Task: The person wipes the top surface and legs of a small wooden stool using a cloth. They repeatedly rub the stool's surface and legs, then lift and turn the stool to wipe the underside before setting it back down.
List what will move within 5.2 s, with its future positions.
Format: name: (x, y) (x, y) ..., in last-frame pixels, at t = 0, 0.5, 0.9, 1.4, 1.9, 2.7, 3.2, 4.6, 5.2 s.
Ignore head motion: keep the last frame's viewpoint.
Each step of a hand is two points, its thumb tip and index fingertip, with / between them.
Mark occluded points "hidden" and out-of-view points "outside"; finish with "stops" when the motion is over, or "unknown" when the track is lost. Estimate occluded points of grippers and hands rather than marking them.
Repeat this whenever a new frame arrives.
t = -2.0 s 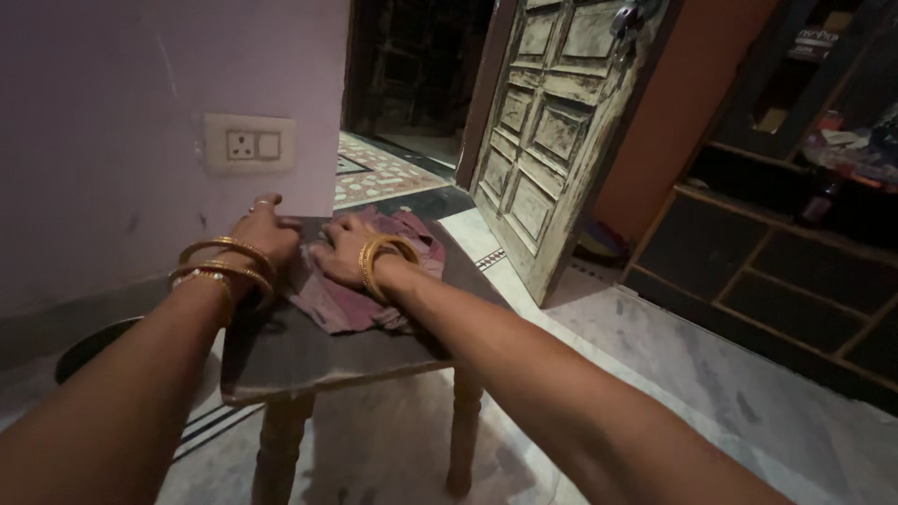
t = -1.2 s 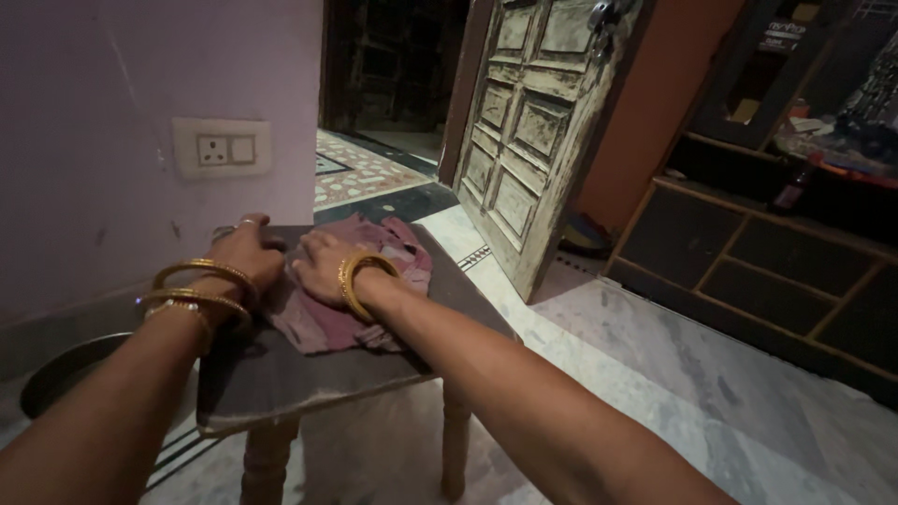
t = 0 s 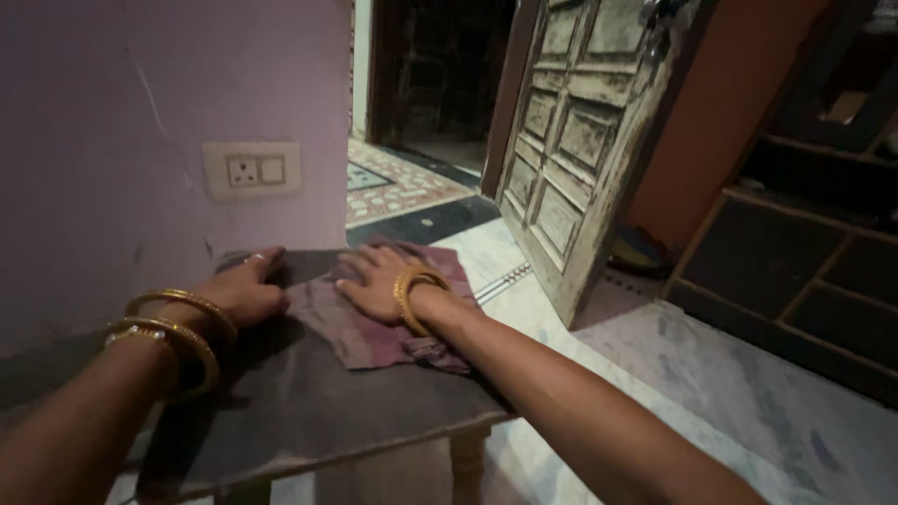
small wooden stool with dark top: (337, 365) (368, 366) (309, 369) (190, 420) outside outside outside outside outside
pink checked cloth: (382, 306) (397, 310) (343, 329) (228, 367) outside outside outside hidden outside
left hand: (280, 303)/(275, 248) (298, 312)/(260, 235) (214, 319)/(231, 343) (19, 398)/(73, 413) outside outside outside unknown
right hand: (341, 283)/(345, 252) (343, 297)/(346, 265) (286, 317)/(284, 281) (150, 362)/(145, 322) outside outside outside unknown

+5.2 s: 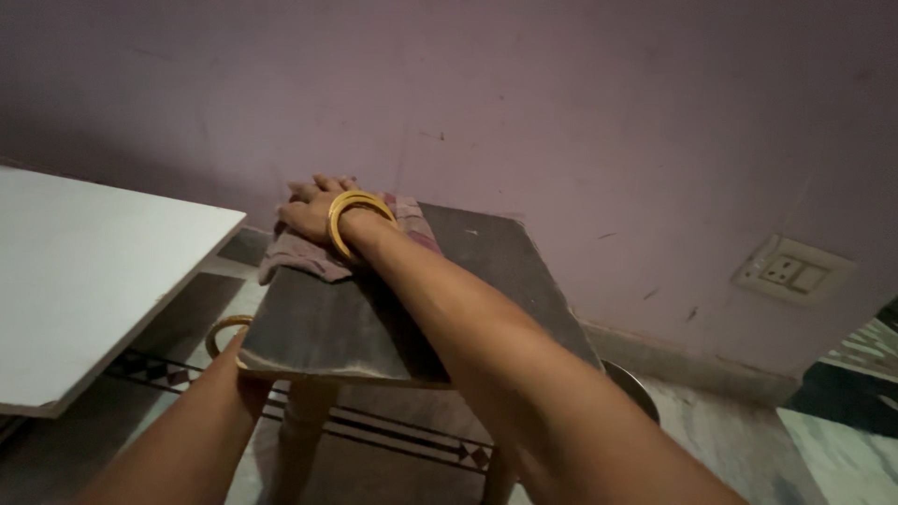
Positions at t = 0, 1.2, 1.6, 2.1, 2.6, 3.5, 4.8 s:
small wooden stool with dark top: (414, 302) (406, 293) (398, 297) (388, 299) (398, 295) (409, 288) (416, 287)
pink checked cloth: (344, 238) (427, 266) (420, 267) (409, 236) (413, 290) (506, 287) (494, 288)
left hand: (315, 266)/(352, 268) (323, 214)/(299, 218) (346, 218)/(337, 194) (332, 218)/(329, 190) (335, 182)/(328, 188) (363, 224)/(344, 197) (425, 227)/(414, 206)
right hand: (281, 212)/(291, 190) (388, 253)/(386, 225) (385, 254)/(378, 221) (363, 210)/(355, 187) (362, 287)/(347, 251) (478, 274)/(475, 241) (462, 281)/(475, 242)

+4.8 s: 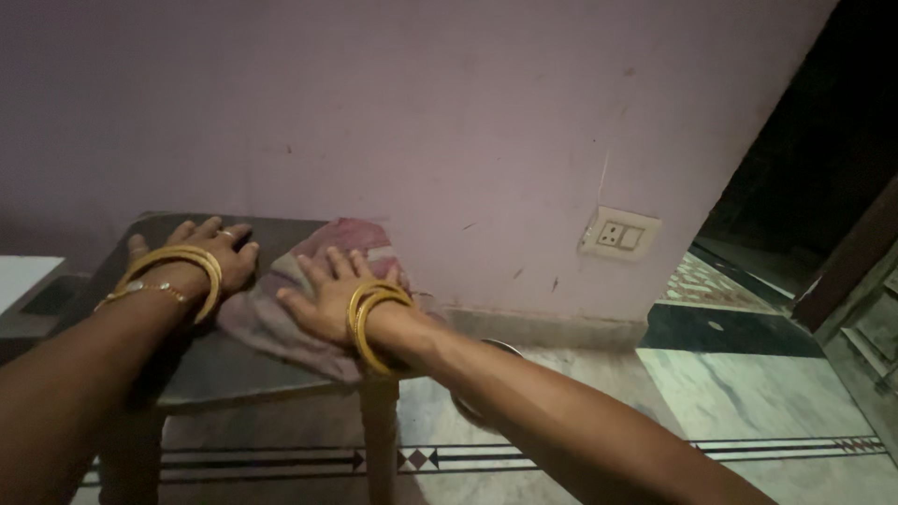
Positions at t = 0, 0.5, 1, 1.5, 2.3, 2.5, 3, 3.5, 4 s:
small wooden stool with dark top: (246, 311) (246, 320) (256, 309) (252, 310) (257, 309) (240, 306) (221, 278) (198, 262) (190, 257)
pink checked cloth: (323, 297) (336, 282) (248, 322) (185, 342) (176, 335) (222, 333) (273, 295) (284, 280) (274, 299)
left hand: (252, 246)/(243, 225) (228, 278)/(233, 250) (188, 272)/(206, 246) (170, 266)/(171, 234) (163, 264)/(121, 251) (143, 259)/(106, 275) (93, 258)/(84, 311) (24, 258)/outside (114, 248)/(57, 217)
right hand: (278, 298)/(300, 254) (318, 267)/(327, 241) (158, 320)/(190, 270) (79, 427)/(118, 325) (75, 403)/(69, 337) (178, 388)/(135, 335) (244, 324)/(209, 288) (281, 310)/(245, 272) (265, 325)/(269, 266)

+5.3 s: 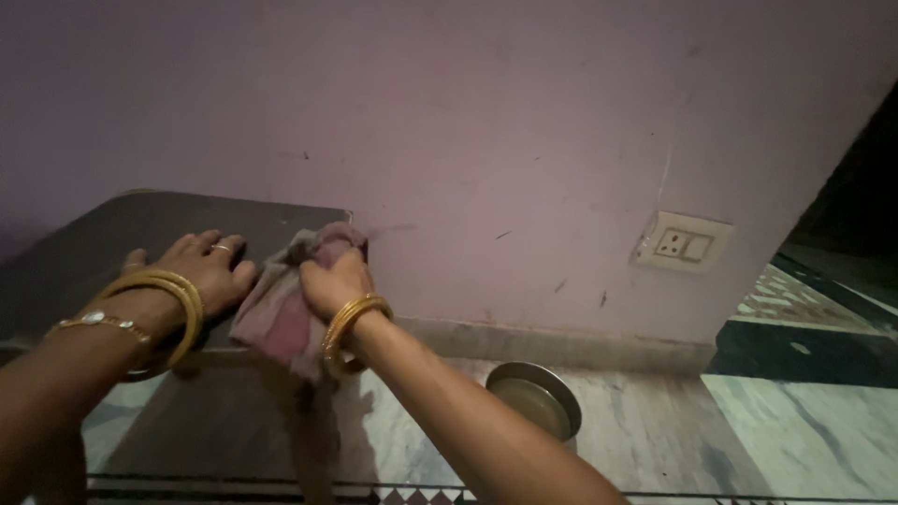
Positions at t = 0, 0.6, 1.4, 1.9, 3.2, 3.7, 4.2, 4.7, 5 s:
small wooden stool with dark top: (182, 274) (205, 276) (185, 282) (198, 279) (253, 290) (244, 299) (198, 294) stops
pink checked cloth: (297, 302) (329, 248) (309, 356) (336, 244) (427, 313) (327, 302) (333, 300) (125, 334) (324, 324)
left hand: (243, 269)/(235, 242) (254, 271)/(242, 241) (252, 274)/(242, 240) (261, 275)/(245, 245) (235, 291)/(246, 269) (198, 268)/(213, 249) (147, 275)/(120, 247) (156, 268)/(143, 287) (150, 264)/(124, 290)
right hand: (307, 269)/(352, 254) (339, 225)/(340, 225) (311, 290)/(318, 300) (336, 218)/(352, 215) (428, 263)/(442, 269) (257, 342)/(255, 297) (330, 223)/(331, 214) (144, 369)/(122, 314) (374, 355)/(306, 316)

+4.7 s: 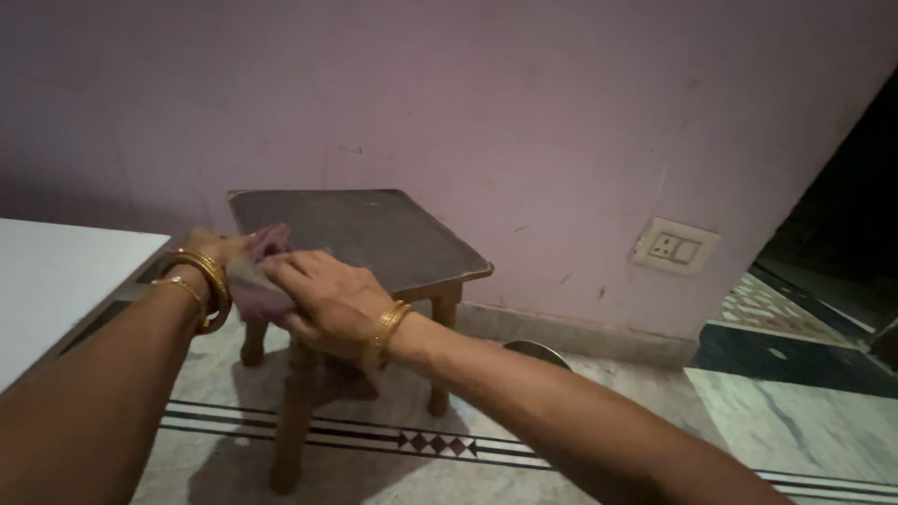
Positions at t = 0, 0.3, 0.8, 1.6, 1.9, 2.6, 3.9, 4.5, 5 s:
small wooden stool with dark top: (344, 255) (340, 257) (354, 277) (349, 246) stops
pink checked cloth: (274, 288) (412, 293) (329, 254) (287, 161) (325, 229) (304, 241) (311, 231) (322, 236) (321, 245)
left hand: (265, 242)/(250, 258) (262, 238)/(238, 259) (248, 226)/(231, 234) (175, 23)/(185, 25) (330, 165)/(315, 131) (346, 229)/(298, 178) (286, 232)/(263, 230) (306, 209)/(290, 195) (352, 258)/(333, 224)
right hand: (287, 316)/(270, 272) (449, 321)/(401, 284) (368, 190)/(379, 160) (338, 114)/(329, 107) (383, 162)/(385, 168) (337, 213)/(359, 200) (371, 210)/(383, 212) (366, 191)/(380, 222) (369, 173)/(379, 180)

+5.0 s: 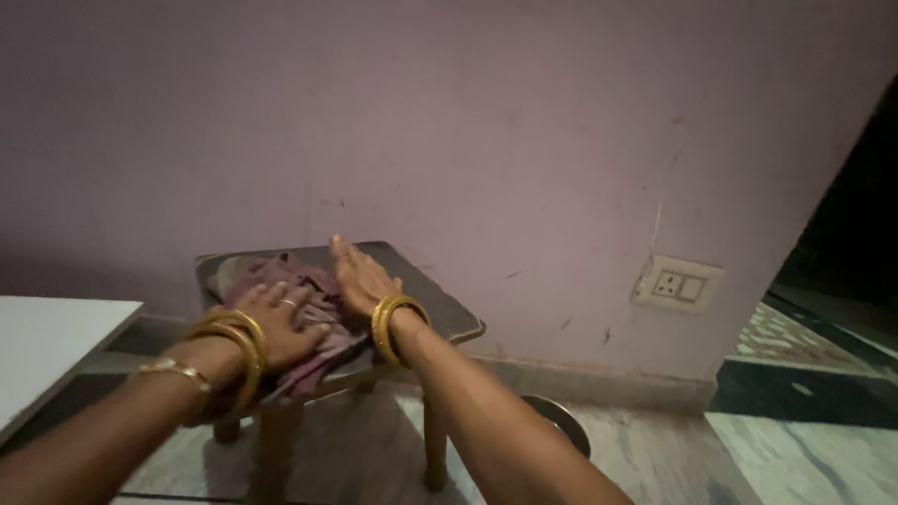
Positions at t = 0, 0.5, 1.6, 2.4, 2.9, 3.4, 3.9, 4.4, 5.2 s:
pink checked cloth: (288, 316) (284, 281) (214, 302) (191, 334) (253, 426) (262, 433) (248, 459) (258, 415) (275, 413)
left hand: (321, 328)/(302, 290) (333, 282)/(313, 257) (222, 284)/(189, 256) (169, 328)/(200, 323) (298, 407)/(290, 414) (285, 401)/(248, 411) (288, 438)/(255, 433) (282, 407)/(250, 394) (268, 403)/(255, 386)
right hand: (335, 240)/(350, 243) (359, 224)/(358, 229) (270, 292)/(283, 274) (263, 304)/(283, 274) (275, 300)/(287, 293) (270, 306)/(279, 299) (236, 467)/(211, 434) outside/(308, 442) (302, 393)/(301, 386)

